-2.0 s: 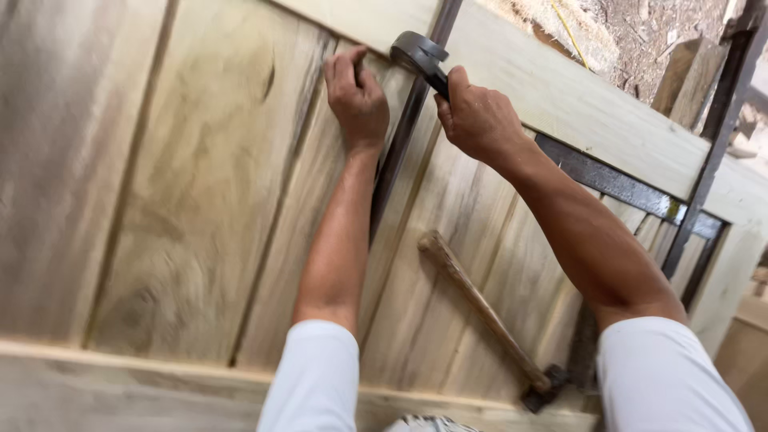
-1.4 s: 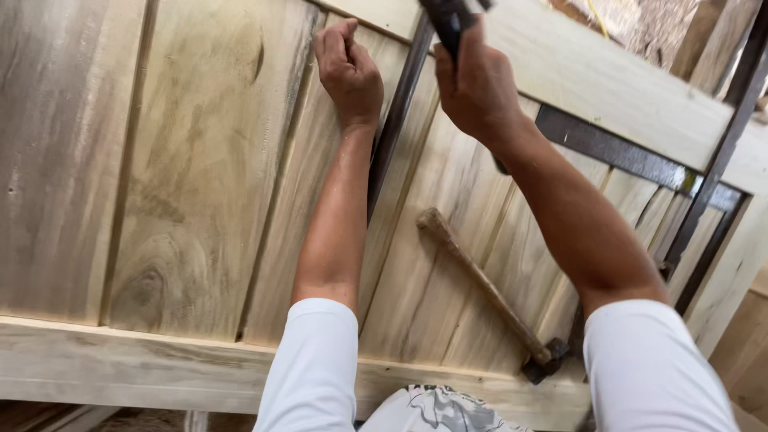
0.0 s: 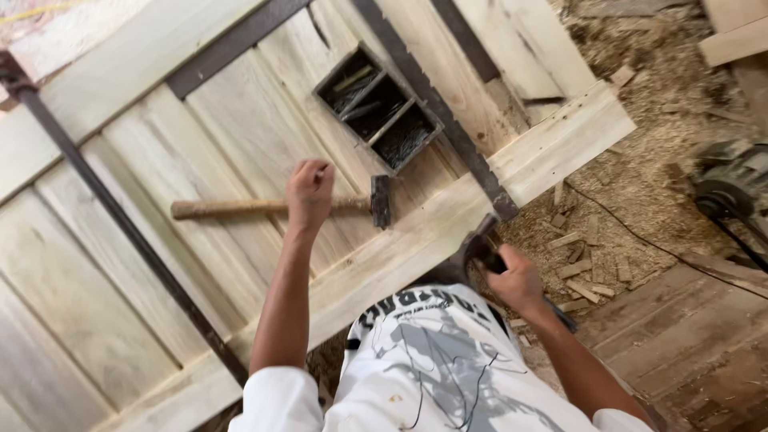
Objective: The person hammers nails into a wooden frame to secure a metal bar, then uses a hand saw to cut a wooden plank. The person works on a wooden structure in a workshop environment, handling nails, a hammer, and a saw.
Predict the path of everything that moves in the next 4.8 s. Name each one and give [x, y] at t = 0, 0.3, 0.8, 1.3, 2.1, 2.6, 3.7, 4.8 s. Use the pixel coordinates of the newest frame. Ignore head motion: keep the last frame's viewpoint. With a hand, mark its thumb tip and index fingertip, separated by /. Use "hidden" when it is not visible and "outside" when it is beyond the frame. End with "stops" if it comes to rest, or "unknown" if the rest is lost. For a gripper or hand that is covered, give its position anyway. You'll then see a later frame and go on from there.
black claw hammer: [498, 264] [531, 253] [501, 247] [355, 126] outside outside outside [145, 46]
small metal nail punch: hidden hidden [290, 141] [228, 118] outside outside [182, 61] hidden
left hand: [328, 169]/[328, 168] [370, 115]/[369, 113] [302, 142]/[284, 129] [244, 119]/[234, 111] outside outside [185, 47]/[182, 43] [190, 57]/[176, 50]
right hand: [480, 266]/[498, 268] [518, 257]/[538, 262] [488, 242]/[493, 236] [341, 133]/[353, 136] outside outside outside [143, 56]/[147, 40]

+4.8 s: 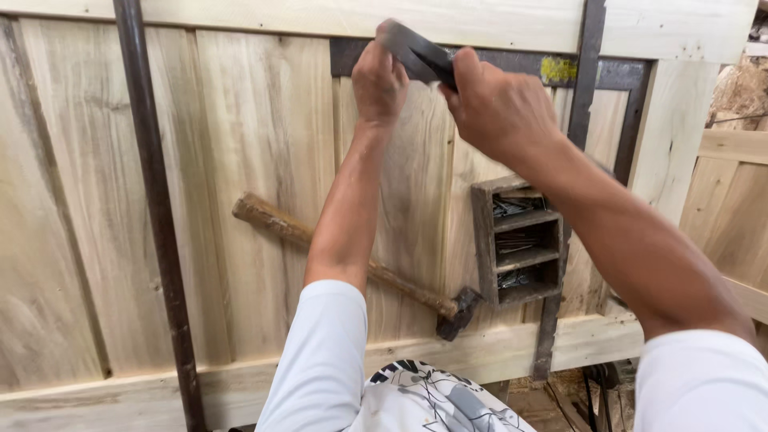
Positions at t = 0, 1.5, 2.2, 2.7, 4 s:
black claw hammer: [444, 72] [289, 109] [272, 37] [256, 138] outside
small metal nail punch: hidden [232, 23] [231, 12] outside hidden
left hand: [398, 40]/[391, 21] [244, 29]/[236, 19] outside outside [64, 7]/outside
right hand: [432, 81]/[454, 67] [271, 155]/[291, 122] [268, 53]/[296, 44] [237, 146]/[266, 157] outside

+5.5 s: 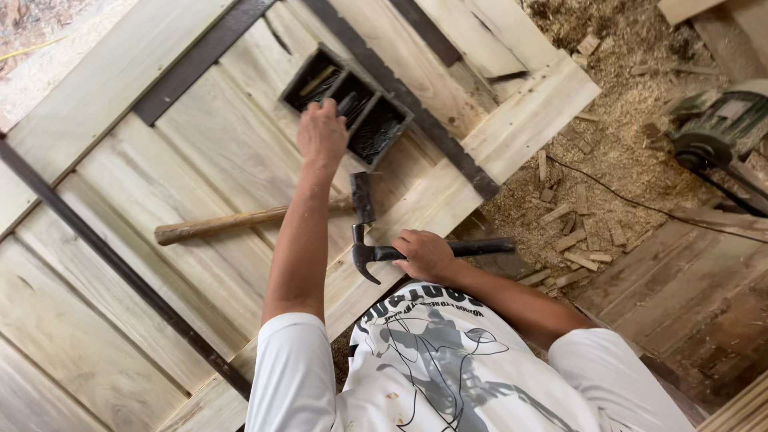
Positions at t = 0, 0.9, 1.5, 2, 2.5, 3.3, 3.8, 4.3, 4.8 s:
black claw hammer: [408, 251] [426, 242] [413, 263] [354, 249] [341, 234] stops
left hand: [343, 118]/[334, 110] [342, 274]/[330, 264] [342, 290]/[325, 272] [330, 341]/[295, 334] [337, 340]/[297, 330] [441, 287]/[420, 259] [521, 189]/[511, 157] [543, 145]/[515, 124] [563, 87]/[531, 61]
right hand: [396, 267]/[400, 252] [417, 257]/[413, 241] [397, 280]/[399, 265] [323, 279]/[322, 267] [395, 335]/[396, 327] [526, 309]/[525, 310] [626, 324]/[618, 328] [643, 236]/[635, 241] [666, 93]/[662, 102]

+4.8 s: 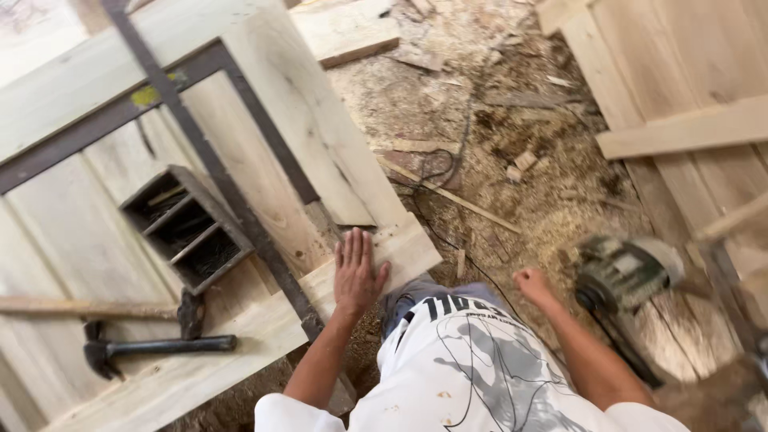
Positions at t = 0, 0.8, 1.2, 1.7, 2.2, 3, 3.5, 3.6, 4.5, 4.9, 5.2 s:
long notched steel bar clamp with crank: [180, 110] [180, 110] [180, 110] [180, 110] [180, 110] [180, 110] [169, 65] [161, 75] [160, 79] [165, 74] [155, 42]
left hand: [388, 264]/[365, 233] [375, 206]/[360, 209] [412, 95]/[394, 98] outside outside outside outside outside outside outside outside
right hand: [511, 272]/[510, 276] [486, 67]/[488, 76] outside outside outside outside outside outside outside outside outside

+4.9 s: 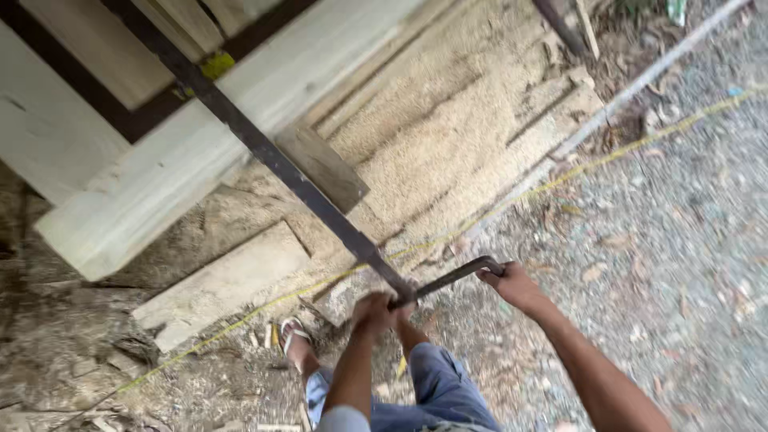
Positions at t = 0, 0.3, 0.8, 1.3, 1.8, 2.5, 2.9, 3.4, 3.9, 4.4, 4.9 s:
long notched steel bar clamp with crank: [186, 74] [217, 125] [215, 131] [209, 107] [218, 115] [223, 122] [223, 117] [164, 113] [149, 81] stops
left hand: [402, 306]/[398, 303] [397, 284]/[390, 281] [398, 349]/[392, 331] [368, 340]/[365, 320] [390, 327]/[401, 321] [349, 353]/[356, 350] [273, 422]/[276, 420] [266, 431]/outside outside [211, 377]/[228, 379] [202, 219]/[219, 214]
right hand: [482, 274]/[497, 288] [384, 416]/[390, 413] [368, 414]/[360, 404] [340, 361]/[337, 362] [413, 268]/[415, 271] [384, 411]/[386, 406] [420, 273]/[416, 271] [422, 406]/[412, 393] [426, 350]/[430, 351] outside [467, 371]/[460, 372]

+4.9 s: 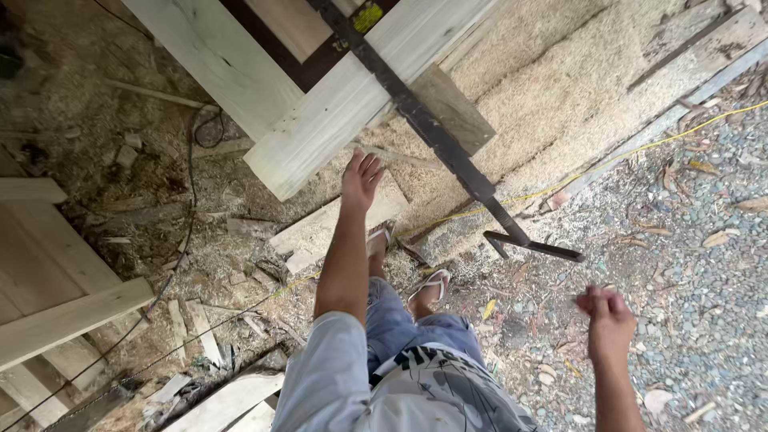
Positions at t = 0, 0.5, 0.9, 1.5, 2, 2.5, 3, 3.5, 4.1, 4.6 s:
long notched steel bar clamp with crank: [338, 24] [320, 5] [318, 1] [268, 28] [279, 33] [267, 46] [263, 80] [217, 80] [216, 106] [264, 229]
small wooden block: [380, 116] [366, 178] [355, 227] [311, 172] [267, 117] [249, 120] [237, 148] [183, 110] [199, 131] [212, 247]
left hand: [358, 154]/[364, 152] [360, 132]/[364, 131] [343, 221]/[338, 215] [322, 125]/[312, 127] [335, 87]/[315, 59] [320, 93]/[298, 66] [311, 122]/[288, 96] [214, 102]/[199, 119] [197, 96]/[199, 106] [189, 210]/[198, 225]
right hand: [594, 295]/[585, 296] [453, 185]/[472, 162] [458, 184]/[471, 160] [396, 234]/[404, 214] [411, 219]/[414, 198] [414, 220]/[416, 199] [402, 237]/[404, 213] [418, 221]/[414, 196] [397, 246]/[393, 228] [423, 286]/[420, 267]

